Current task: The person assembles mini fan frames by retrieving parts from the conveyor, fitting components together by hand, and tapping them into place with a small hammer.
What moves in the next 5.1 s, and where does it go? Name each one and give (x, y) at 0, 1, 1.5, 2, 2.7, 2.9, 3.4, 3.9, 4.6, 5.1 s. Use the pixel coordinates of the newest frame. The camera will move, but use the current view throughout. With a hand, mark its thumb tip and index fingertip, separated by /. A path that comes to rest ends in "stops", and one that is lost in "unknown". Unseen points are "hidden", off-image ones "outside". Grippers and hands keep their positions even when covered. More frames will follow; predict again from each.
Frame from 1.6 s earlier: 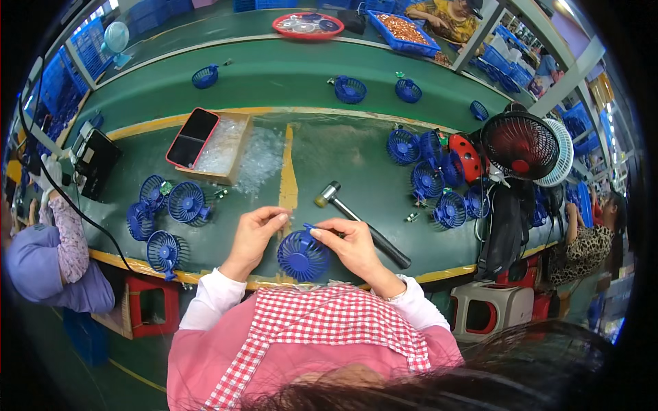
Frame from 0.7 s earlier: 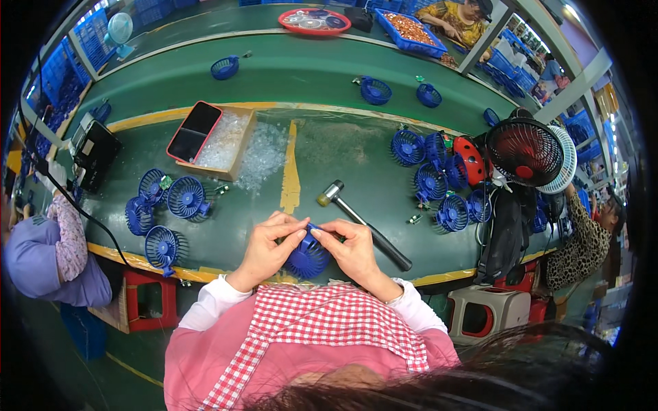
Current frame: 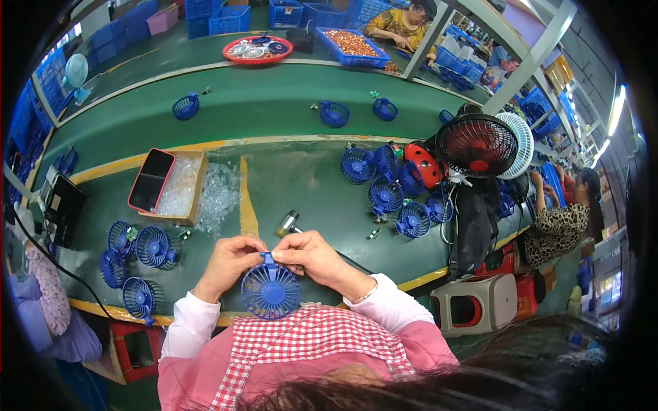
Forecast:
blue mini fan frame: (270, 290) (351, 99) (360, 82) stops
blue mini fan frame: (333, 113) (333, 113) (358, 113) (391, 119) (262, 118) (255, 115) (292, 116) (156, 268) (177, 269) (177, 269)
blue mini fan frame: (385, 109) (385, 109) (385, 109) (412, 107) (252, 104) (247, 89) (272, 105) (110, 271) (124, 267) (124, 267)
blue mini fan frame: (186, 107) (186, 107) (186, 107) (186, 107) (186, 107) (235, 94) (267, 95) (109, 237) (126, 225) (126, 225)
left hand: (261, 256)/(263, 250) (239, 242)/(240, 238) (235, 247)/(238, 238) (236, 246)/(239, 238) (245, 249)/(246, 239) (249, 246)/(250, 239) (255, 240)/(258, 228) (248, 219)/(250, 202) (258, 230)/(256, 218) (250, 234)/(247, 215)
right hand: (274, 252)/(272, 257) (360, 88)/(364, 90) (359, 118)/(367, 110) (403, 121)/(403, 118) (273, 106)/(263, 94) (263, 109)/(249, 100) (296, 103)/(292, 93) (149, 243)/(131, 248) (183, 218)/(178, 208) (175, 213)/(173, 206)

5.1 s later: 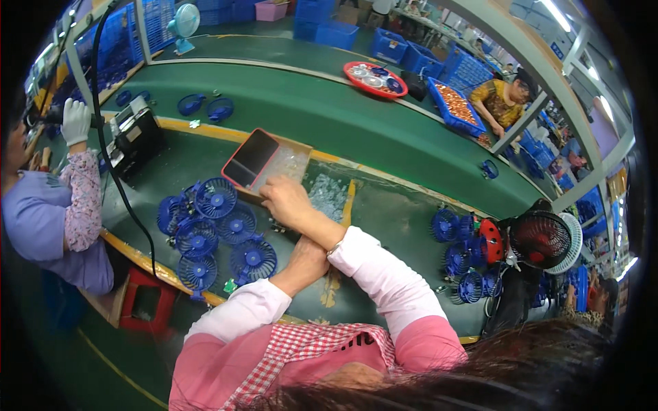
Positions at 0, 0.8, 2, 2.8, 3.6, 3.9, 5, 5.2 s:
blue mini fan frame: (253, 261) (258, 251) (366, 270) (379, 274) (370, 260) (368, 261) stops
left hand: (329, 253)/(334, 235) (334, 259)/(336, 244) (335, 294)/(331, 274) (307, 241)/(313, 233) (343, 284)/(341, 268) (343, 276)/(336, 275) (343, 285)/(349, 290) (340, 288)/(349, 291)
right hand: (264, 205)/(264, 199) (269, 262)/(264, 253) (373, 289)/(378, 265) (365, 298)/(363, 282) (359, 270)/(359, 262) (362, 267)/(358, 262) (358, 279)/(354, 275) (356, 288)/(353, 278)

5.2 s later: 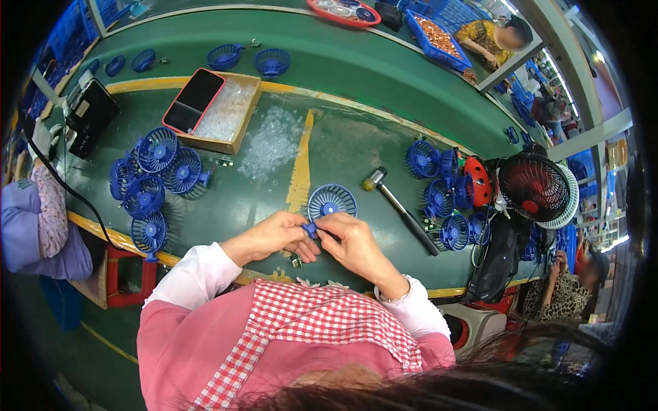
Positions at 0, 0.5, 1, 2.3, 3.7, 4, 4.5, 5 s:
small hammer with black grip: (399, 208) (399, 208) (399, 208) (399, 208) (364, 230) (375, 236) stops
blue mini fan frame: (331, 208) (330, 207) (329, 207) (306, 241) (304, 248) (310, 260) (311, 266) (309, 261)
left hand: (305, 235)/(316, 238) (303, 239)/(315, 236) (307, 228)/(312, 232) (315, 245)/(306, 215) (314, 247)/(309, 224) (309, 236)/(311, 228) (310, 240)/(315, 236) (259, 211)/(260, 203)
right hand: (322, 235)/(318, 223) (317, 229)/(315, 224) (317, 234)/(314, 222) (323, 219)/(325, 222) (351, 236)/(358, 211) (331, 247)/(335, 239) (323, 253)/(328, 241) (318, 241)/(316, 241)

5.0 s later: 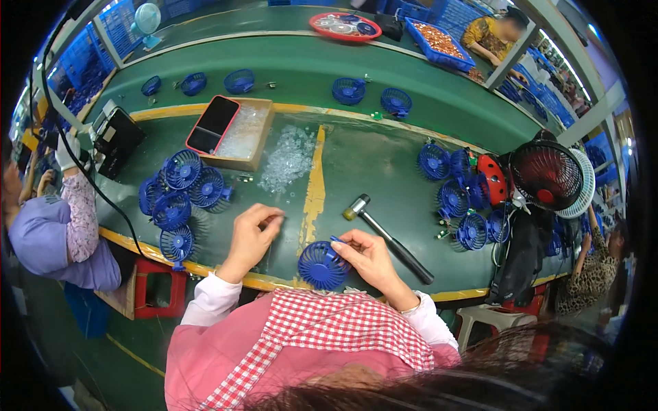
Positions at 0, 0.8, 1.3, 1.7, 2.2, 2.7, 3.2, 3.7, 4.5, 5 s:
blue mini fan frame: (324, 264) (328, 268) (343, 241) (430, 81) (447, 96) stops
blue mini fan frame: (349, 90) (349, 90) (349, 90) (349, 90) (380, 73) (268, 76) (194, 101) (219, 190) (321, 232) (340, 233)
blue mini fan frame: (240, 81) (240, 81) (240, 81) (240, 81) (240, 81) (266, 76) (143, 150) (159, 200) stops
blue mini fan frame: (177, 242) (177, 242) (177, 242) (177, 242) (177, 242) (177, 242) (177, 242) (177, 242) (207, 219) (205, 226)
left hand: (278, 222)/(279, 215) (323, 251)/(331, 239) (318, 219)/(327, 214) (308, 220)/(314, 216) (317, 222)/(322, 217) (333, 227)/(336, 222) (339, 230)/(341, 225) (321, 214)/(324, 207) (223, 221)/(213, 204) (325, 237)/(327, 222)
right hand: (334, 246)/(333, 247) (333, 249)/(334, 249) (346, 222)/(345, 222) (425, 88)/(427, 85) (367, 105)/(368, 88) (326, 85)/(322, 86) (213, 134)/(199, 130) (290, 228)/(254, 197) (335, 260)/(325, 252) (329, 268)/(331, 253)

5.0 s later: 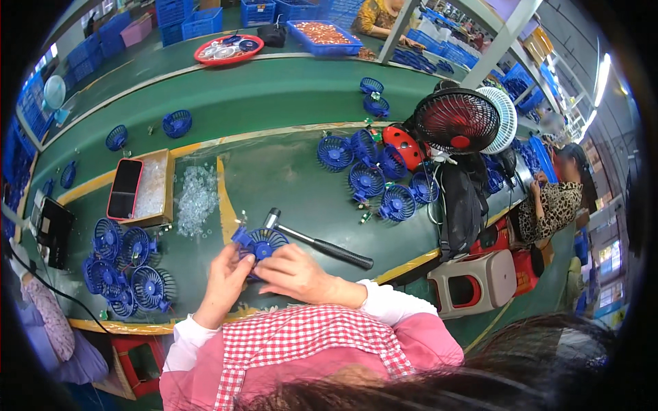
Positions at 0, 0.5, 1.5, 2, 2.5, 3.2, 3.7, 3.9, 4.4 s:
small hammer with black grip: (316, 244) (333, 219) (343, 213) stops
blue mini fan frame: (265, 251) (266, 265) (272, 216) (269, 222) (271, 228) (271, 230) (274, 231) (270, 230) (251, 228)
left hand: (251, 260)/(250, 245) (249, 263)/(248, 249) (256, 257)/(245, 235) (254, 258)/(248, 241) (256, 253)/(252, 251) (256, 264)/(257, 268) (263, 265)/(272, 264) stops
right hand: (266, 288)/(261, 274) (324, 220)/(319, 205) (274, 250)/(266, 241) (268, 245)/(263, 233) (269, 232)/(266, 230) (267, 237)/(264, 234) (273, 265)/(270, 258) (272, 258)/(266, 250) (265, 263)/(267, 253)

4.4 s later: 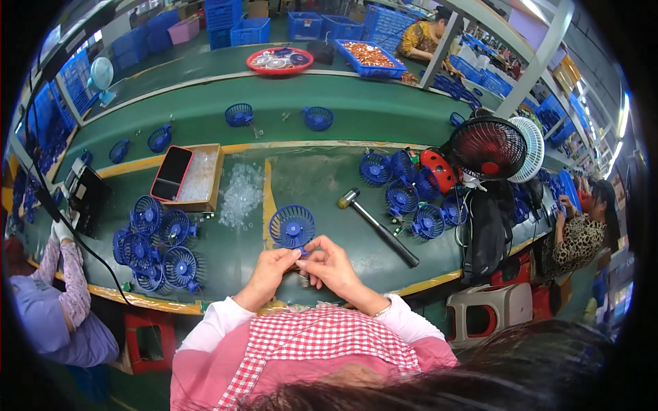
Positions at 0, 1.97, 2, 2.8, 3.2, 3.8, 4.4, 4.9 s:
small hammer with black grip: (377, 226) (351, 257) (352, 257) (374, 237) stops
blue mini fan frame: (292, 227) (289, 280) (290, 282) (283, 292) (288, 292) (290, 295) (291, 290) (300, 274)
left hand: (294, 250)/(302, 261) (298, 269)/(293, 258) (298, 269)/(294, 260) (288, 274)/(290, 269) (285, 271)/(288, 267) (284, 273)/(287, 269) (254, 235)/(252, 226) (280, 244)/(282, 240)
right hand: (299, 262)/(302, 253) (324, 260)/(319, 241) (318, 264)/(310, 246) (351, 226)/(352, 215) (307, 276)/(306, 267) (305, 278)/(308, 273) (297, 271)/(300, 274) (314, 256)/(312, 257)

